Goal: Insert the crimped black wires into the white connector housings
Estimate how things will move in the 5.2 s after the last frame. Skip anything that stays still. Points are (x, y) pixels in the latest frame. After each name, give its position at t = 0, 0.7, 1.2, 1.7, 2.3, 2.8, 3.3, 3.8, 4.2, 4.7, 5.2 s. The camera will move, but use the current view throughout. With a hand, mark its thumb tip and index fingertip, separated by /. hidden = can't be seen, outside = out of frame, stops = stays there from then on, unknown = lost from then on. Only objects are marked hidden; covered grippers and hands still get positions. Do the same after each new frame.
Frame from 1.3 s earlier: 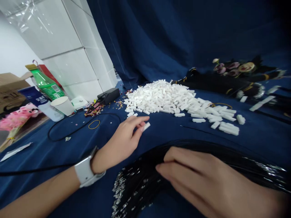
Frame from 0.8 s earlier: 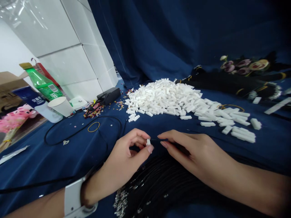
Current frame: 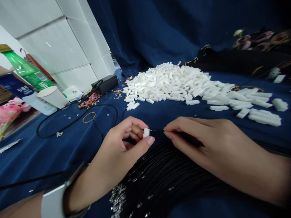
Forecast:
white connector housing: (146, 133) (151, 145) (151, 146) (154, 145) (142, 141) (142, 143) (141, 141) (141, 142) (145, 148) (150, 151) (144, 142)
crimped black wire: (159, 130) (159, 143) (158, 143) (159, 143) (163, 133) (170, 132) hidden hidden hidden hidden hidden
crimped black wire: hidden hidden hidden hidden (170, 182) (162, 180) (156, 132) (156, 136) (155, 141) (156, 148) (163, 129)
left hand: (152, 138)/(148, 132) (163, 154)/(153, 151) (164, 155)/(155, 153) (166, 154)/(157, 151) (149, 148)/(147, 140) (148, 145)/(145, 141) (148, 147)/(143, 140) (147, 144)/(143, 143) (150, 151)/(148, 152) (153, 152)/(155, 159) (150, 146)/(146, 144)
right hand: (169, 131)/(167, 135) (170, 144)/(171, 151) (170, 143)/(170, 149) (170, 142)/(170, 150) (179, 171)/(188, 192) (171, 171)/(177, 192) (166, 128)/(166, 136) (168, 132)/(168, 141) (168, 140)/(167, 148) (169, 146)/(165, 156) (164, 162)/(168, 160)

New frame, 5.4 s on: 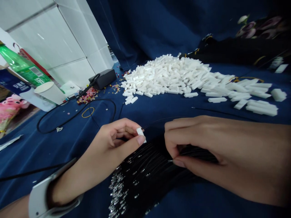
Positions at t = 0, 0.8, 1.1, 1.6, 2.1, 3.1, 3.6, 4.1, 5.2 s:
white connector housing: (141, 134) (146, 140) (146, 140) (149, 143) (149, 142) (135, 128) (134, 126) (138, 131) (139, 129)
crimped black wire: (171, 160) (151, 136) (151, 135) (153, 138) (155, 141) (151, 117) (152, 115) hidden hidden
left hand: (147, 139)/(143, 134) (151, 144)/(150, 142) (152, 143)/(149, 141) (154, 147)/(156, 147) (152, 145)/(155, 150) (140, 127)/(139, 125) (141, 127)/(137, 126) (145, 132)/(142, 131) (147, 135)/(141, 130)
right hand: (162, 140)/(167, 138) (160, 132)/(156, 144) (161, 131)/(157, 143) (163, 137)/(158, 142) (169, 139)/(167, 150) unknown

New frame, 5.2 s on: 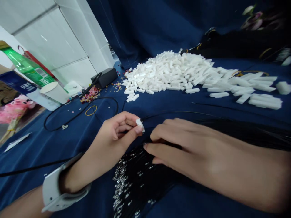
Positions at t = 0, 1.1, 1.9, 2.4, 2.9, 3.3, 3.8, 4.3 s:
white connector housing: (140, 125) (142, 129) (145, 130) (141, 128) stops
crimped black wire: (145, 145) (151, 133) (152, 134) hidden hidden hidden hidden hidden
crimped black wire: hidden hidden hidden (159, 147) (155, 133) (154, 133) (156, 136) (152, 134)
left hand: (148, 130)/(142, 125) (149, 132)/(145, 129) (152, 138)/(146, 132) (147, 130)/(145, 129) stops
right hand: (163, 142)/(158, 151) (162, 132)/(159, 139) (161, 140)/(158, 140) (164, 136)/(166, 143) (165, 125)/(168, 133) (168, 126)/(171, 135) (168, 129)/(170, 138) (163, 129)/(162, 137)

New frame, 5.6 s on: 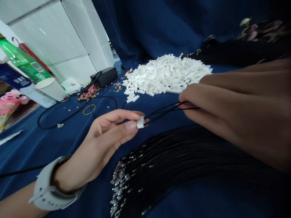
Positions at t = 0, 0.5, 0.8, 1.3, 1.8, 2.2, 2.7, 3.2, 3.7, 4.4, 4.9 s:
white connector housing: (140, 122) (124, 116) (130, 121) (134, 125) (141, 134) (142, 136) (145, 139) (146, 141) (143, 132) (137, 130) (135, 129)
crimped black wire: (161, 115) (148, 105) hidden hidden hidden hidden hidden hidden hidden hidden hidden
crimped black wire: hidden hidden hidden (153, 164) (151, 129) (150, 132) (150, 135) (151, 138) (147, 133) (150, 126) (149, 125)
left hand: (142, 117)/(142, 117) (128, 113)/(122, 99) (138, 120)/(131, 113) (141, 125)/(140, 122) (147, 132)/(152, 131) (150, 135)/(157, 134) (151, 140)/(160, 140) (150, 141)/(160, 145) (147, 136)/(153, 138) (144, 133)/(144, 126) (140, 126)/(140, 124)

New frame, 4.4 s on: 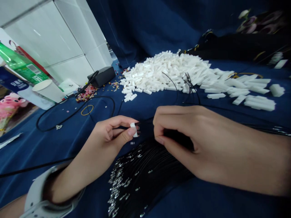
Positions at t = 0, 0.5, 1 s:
left hand: (141, 132)/(140, 125) (137, 125)/(137, 123) (138, 126)/(138, 123)
right hand: (161, 130)/(166, 143) (161, 121)/(161, 130) (160, 121)/(160, 129)

